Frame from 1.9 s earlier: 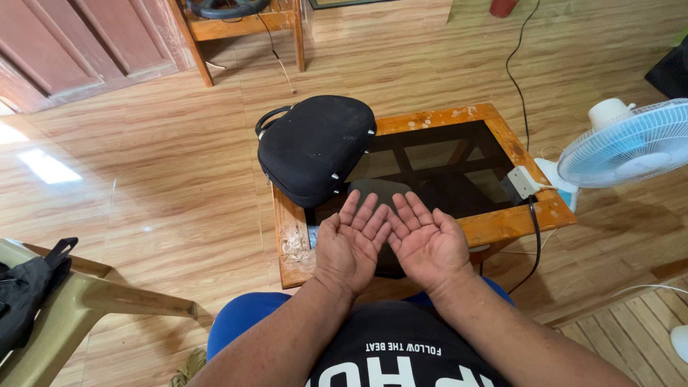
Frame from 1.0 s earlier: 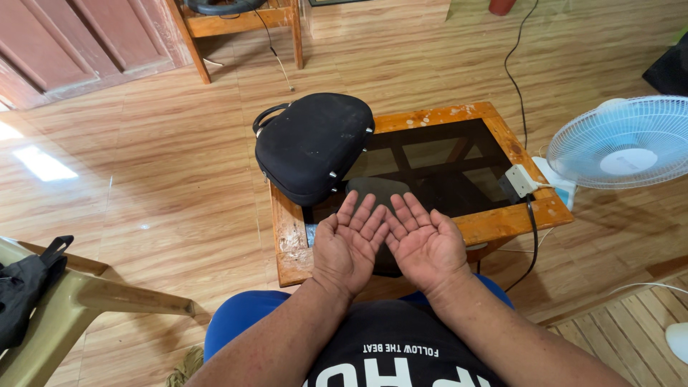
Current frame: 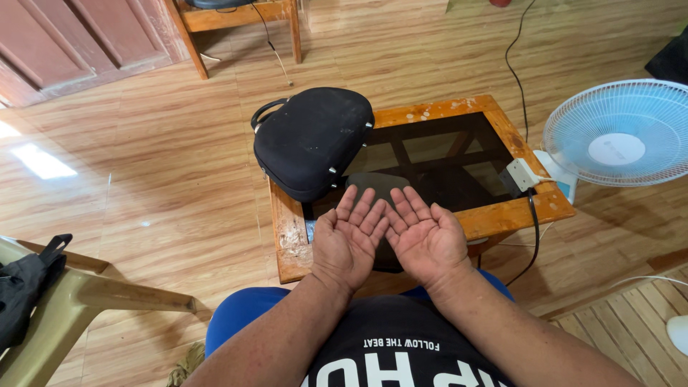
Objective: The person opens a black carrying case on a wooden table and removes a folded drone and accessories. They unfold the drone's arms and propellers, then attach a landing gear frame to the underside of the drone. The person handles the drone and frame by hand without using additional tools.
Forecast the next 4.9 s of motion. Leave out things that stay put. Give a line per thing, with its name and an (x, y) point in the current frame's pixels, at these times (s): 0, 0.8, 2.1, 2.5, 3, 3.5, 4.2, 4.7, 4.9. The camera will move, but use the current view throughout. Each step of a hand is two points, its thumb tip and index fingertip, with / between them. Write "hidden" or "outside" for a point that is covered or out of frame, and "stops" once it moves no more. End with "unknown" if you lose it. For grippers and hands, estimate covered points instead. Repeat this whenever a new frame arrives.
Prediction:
small zippered drone case: (378, 193) (378, 193) (364, 226) (363, 237) (358, 238) (358, 242) (357, 241) (381, 235) (384, 232)
folded black drone: hidden hidden hidden hidden hidden (346, 266) (380, 269) (427, 261) (428, 257)
clear plastic accessory bag: hidden hidden hidden hidden hidden hidden (330, 222) (352, 238) (358, 231)
left hand: (334, 210)/(356, 186) (335, 205)/(349, 187) (368, 277)/(384, 236) (339, 290)/(372, 257) (326, 260)/(337, 238) (320, 228)/(327, 219) (286, 216)/(311, 223) (305, 242)/(336, 248) (312, 241)/(342, 244)
right hand: (434, 204)/(402, 187) (429, 202)/(409, 187) (392, 265)/(394, 267) (404, 254)/(403, 252) (410, 230)/(412, 231) (391, 206)/(391, 208) (434, 227)/(425, 222) (456, 206)/(453, 201) (459, 232)/(459, 226)

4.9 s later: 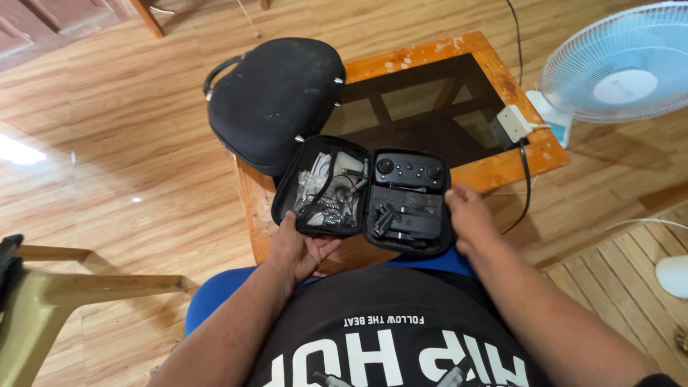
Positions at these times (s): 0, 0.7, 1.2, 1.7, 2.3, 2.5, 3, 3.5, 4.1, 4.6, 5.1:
small zippered drone case: (363, 197) (417, 152) (415, 150) (400, 161) stops
folded black drone: (409, 223) (453, 176) (449, 181) (449, 181) (449, 181) (449, 181) (449, 181) (449, 181) (449, 181) (449, 181) (437, 188)
clear plastic accessory bag: (328, 201) (380, 147) (364, 164) stops
wooden glass-top table: (398, 135) (398, 135) (398, 135) (392, 147) (377, 155) (379, 160) (375, 157) stops
left hand: (291, 209)/(324, 209) (330, 194)/(328, 188) (305, 213)/(299, 195) (271, 240)/(264, 238) (241, 247)/(223, 248) (239, 250)/(228, 251) (255, 254)/(229, 219) (308, 254)/(298, 220) stops
right hand: (448, 188)/(449, 180) (490, 174)/(490, 162) (495, 169)/(493, 155) (500, 183)/(495, 182) (474, 191)/(468, 198) (476, 197)/(468, 199) (494, 196)/(515, 180) (430, 212)/(462, 167) (435, 211)/(458, 174) (439, 210)/(461, 176) (441, 215)/(446, 178)

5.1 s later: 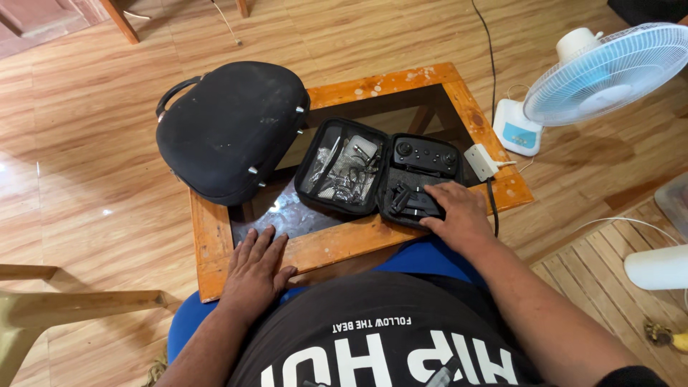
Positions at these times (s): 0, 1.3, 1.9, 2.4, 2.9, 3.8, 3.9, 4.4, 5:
folded black drone: (420, 202) (289, 231) (296, 240) (298, 240) (305, 236) (280, 232) (290, 229) (272, 232) (272, 232)
clear plastic accessory bag: (346, 182) (346, 182) (346, 182) (346, 182) (346, 182) (346, 182) (346, 182) (350, 182) (352, 195)
left hand: (293, 268)/(283, 232) (299, 220)/(310, 197) (295, 226)/(310, 208) (306, 231)/(315, 212) (310, 229)/(313, 213) (279, 235)/(255, 210) (295, 225)/(276, 197) (331, 187)/(323, 182) (334, 196)/(328, 185)
right hand: (424, 224)/(428, 188) (340, 257)/(337, 208) (364, 234)/(355, 204) (351, 262)/(341, 220) (348, 256)/(341, 224) (385, 228)/(384, 211) stops

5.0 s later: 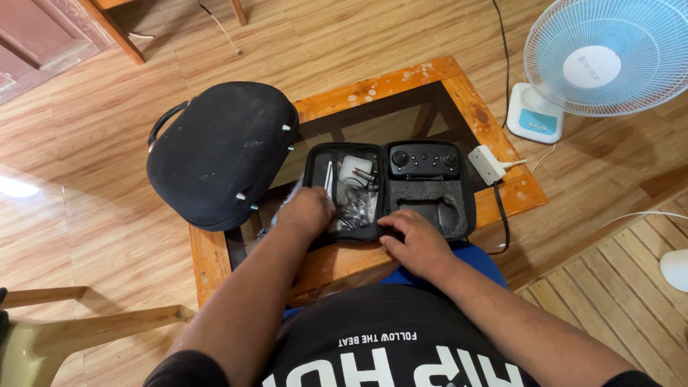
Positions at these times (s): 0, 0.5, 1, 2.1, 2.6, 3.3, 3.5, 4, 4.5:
clear plastic accessory bag: (349, 207) (296, 178) (355, 210) (331, 220) (334, 244) (331, 231) (345, 232) (363, 249) (364, 249)
left hand: (332, 208)/(327, 197) (294, 188)/(286, 184) (346, 224)/(337, 203) (312, 217)/(297, 185) (337, 234)/(326, 206) (341, 231)/(340, 228) (342, 236)/(345, 226) (352, 241)/(348, 222) (351, 244)/(348, 243)
right hand: (383, 241)/(382, 223) (385, 235)/(385, 219) (397, 221)/(388, 190) (371, 252)/(375, 207) (361, 263)/(364, 250) (355, 268)/(352, 247) (370, 234)/(367, 222) (371, 238)/(371, 236) (377, 242)/(374, 238)

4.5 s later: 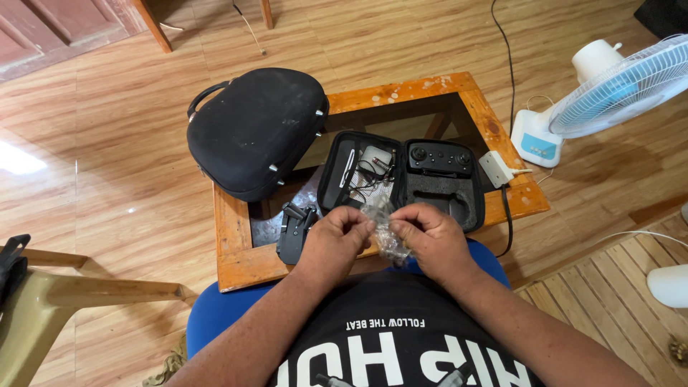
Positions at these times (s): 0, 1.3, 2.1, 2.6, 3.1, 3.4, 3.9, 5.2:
clear plastic accessory bag: (385, 230) (382, 231) (369, 221) (377, 207) (382, 209) (378, 212) (392, 216) (377, 212)
left hand: (371, 227)/(367, 227) (370, 233)/(366, 211) (371, 221)/(368, 218) (338, 200)/(342, 193) (350, 212)/(358, 200) (348, 206)/(357, 202) (373, 221)/(370, 213) (348, 203)/(351, 199)
right hand: (396, 227)/(393, 223) (386, 233)/(388, 207) (388, 237)/(378, 221) (403, 214)/(390, 203) (394, 220)/(403, 192) (391, 229)/(397, 209) (391, 222)/(393, 206) (397, 215)/(392, 212)

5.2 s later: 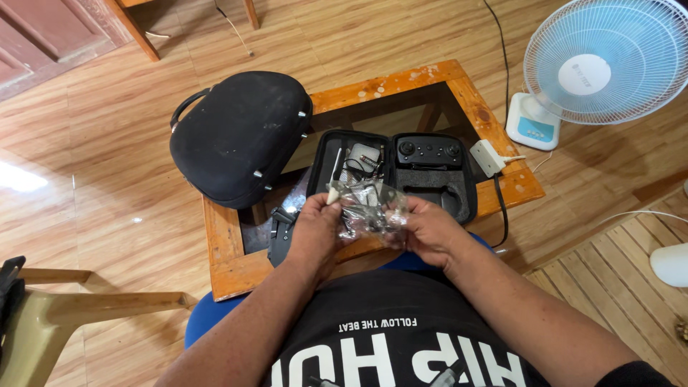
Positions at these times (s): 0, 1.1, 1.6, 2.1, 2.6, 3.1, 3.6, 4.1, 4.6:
clear plastic accessory bag: (368, 211) (370, 212) (369, 202) (360, 196) (351, 191) (341, 188) (364, 198) (364, 209) (283, 200)
black plastic landing gear frames: hidden hidden (420, 196) (437, 185) (431, 194) (430, 200) stops
left hand: (337, 204)/(341, 199) (349, 211)/(352, 203) (323, 207)/(337, 190) (318, 211)/(331, 194) (311, 209)/(322, 192) (304, 208)/(316, 194) (328, 216)/(334, 205) (359, 237)/(341, 188) (272, 195)/(271, 195)
right hand: (388, 213)/(383, 209) (383, 216)/(380, 207) (420, 205)/(412, 198) (436, 193)/(430, 186) (431, 200)/(434, 184) (446, 201)/(435, 180) (397, 225)/(408, 172) (383, 211)/(375, 195) (352, 235)/(353, 220)

